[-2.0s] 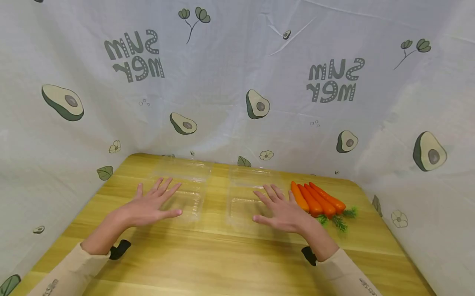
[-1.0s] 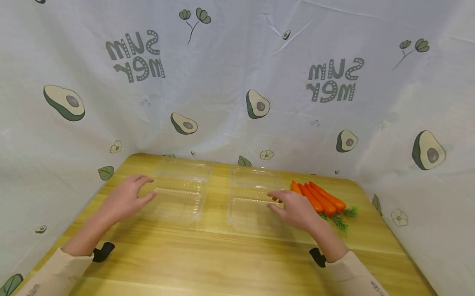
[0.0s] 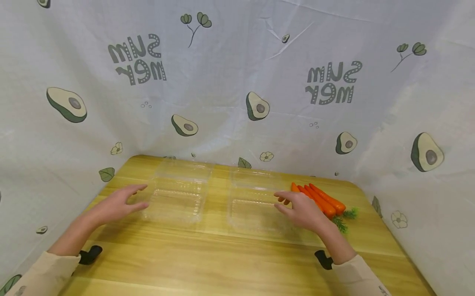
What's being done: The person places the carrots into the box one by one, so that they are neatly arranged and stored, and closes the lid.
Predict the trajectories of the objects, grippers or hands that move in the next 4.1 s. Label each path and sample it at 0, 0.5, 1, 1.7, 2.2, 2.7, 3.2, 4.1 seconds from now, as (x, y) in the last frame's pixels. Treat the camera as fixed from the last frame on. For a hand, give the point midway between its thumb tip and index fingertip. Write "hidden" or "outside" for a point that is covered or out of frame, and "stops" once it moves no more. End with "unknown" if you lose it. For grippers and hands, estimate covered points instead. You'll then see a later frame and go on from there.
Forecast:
right hand: (284, 202) (290, 201) (298, 197) (310, 193) (312, 198) (312, 202) (312, 204) (312, 208)

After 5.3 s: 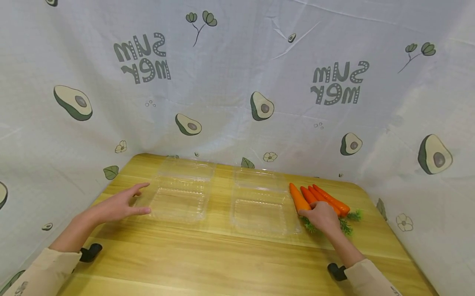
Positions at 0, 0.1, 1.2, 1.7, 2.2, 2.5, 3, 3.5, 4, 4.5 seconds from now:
light orange carrot: (299, 199) (299, 199) (299, 199) (302, 196) (303, 188) (301, 186) (292, 180) (274, 171) (257, 168) (241, 166)
right hand: (313, 213) (313, 213) (314, 215) (320, 208) (321, 200) (317, 196) (308, 190) (291, 182) (274, 177) (259, 174)

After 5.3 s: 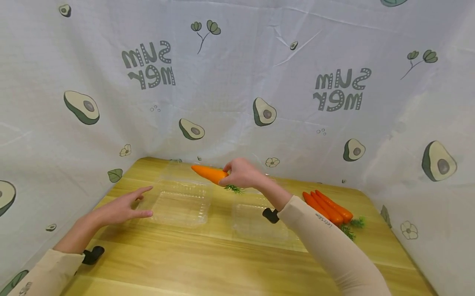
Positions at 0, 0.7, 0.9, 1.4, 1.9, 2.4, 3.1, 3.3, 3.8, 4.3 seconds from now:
light orange carrot: (211, 173) (191, 183) (187, 186) (180, 192) stops
right hand: (229, 181) (209, 188) (205, 190) (201, 197) (202, 199) (203, 198) (203, 197) (204, 197) (208, 190) (228, 185)

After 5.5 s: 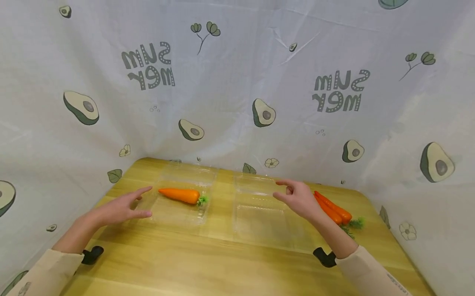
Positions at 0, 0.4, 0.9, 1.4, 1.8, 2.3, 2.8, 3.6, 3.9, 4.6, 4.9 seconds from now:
right hand: (283, 189) (300, 195) (315, 201) (326, 207) (330, 212) (332, 215) (332, 216) (330, 222) (330, 223) (329, 222) (330, 219)

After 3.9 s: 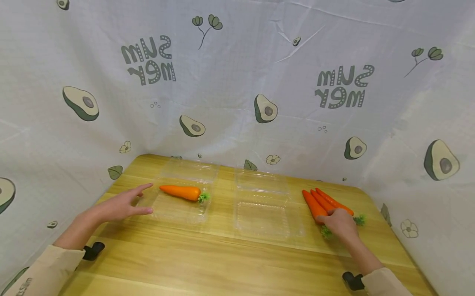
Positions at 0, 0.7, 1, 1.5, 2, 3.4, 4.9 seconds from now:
dark orange carrot: (315, 206) (313, 207) (312, 205) (312, 201) (309, 195) (286, 180) (245, 175)
right hand: (331, 220) (331, 220) (332, 217) (331, 212) (329, 207) (304, 192) (264, 184)

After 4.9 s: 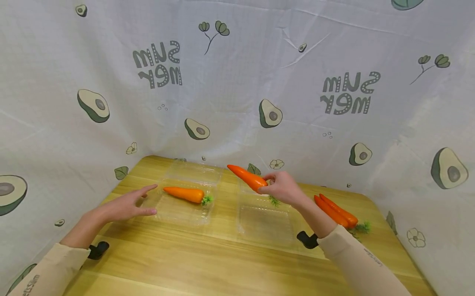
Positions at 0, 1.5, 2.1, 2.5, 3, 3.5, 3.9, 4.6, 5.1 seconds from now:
dark orange carrot: (249, 178) (208, 185) (190, 191) (183, 194) (182, 202) stops
right hand: (268, 188) (227, 192) (211, 195) (204, 201) (200, 206) (194, 202) (192, 201) (204, 209) (220, 201)

